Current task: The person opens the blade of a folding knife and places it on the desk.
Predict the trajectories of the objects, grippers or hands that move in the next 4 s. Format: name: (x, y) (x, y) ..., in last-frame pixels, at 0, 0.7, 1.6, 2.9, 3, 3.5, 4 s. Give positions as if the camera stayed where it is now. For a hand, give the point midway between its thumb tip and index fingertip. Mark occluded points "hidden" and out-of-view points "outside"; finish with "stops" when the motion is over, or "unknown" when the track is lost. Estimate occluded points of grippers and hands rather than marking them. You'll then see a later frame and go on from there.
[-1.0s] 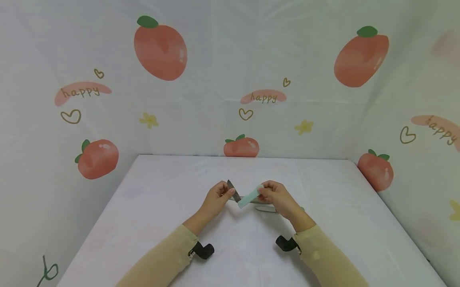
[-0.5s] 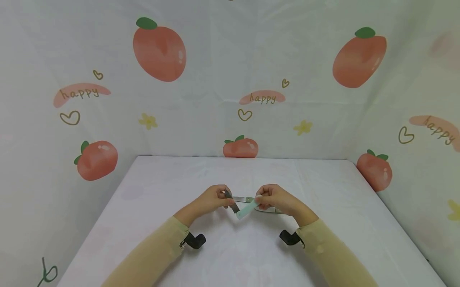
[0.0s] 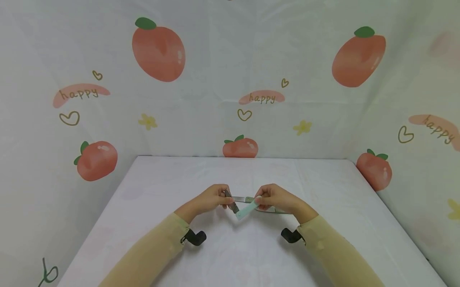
folding knife with mint green handle: (242, 214) (241, 186) (240, 188) (230, 204) (228, 204) (223, 207) (222, 207)
left hand: (229, 202) (223, 181) (222, 188) (210, 204) (208, 204) (200, 207) (198, 207)
right hand: (254, 203) (257, 183) (257, 187) (247, 204) (246, 205) (240, 209) (241, 209)

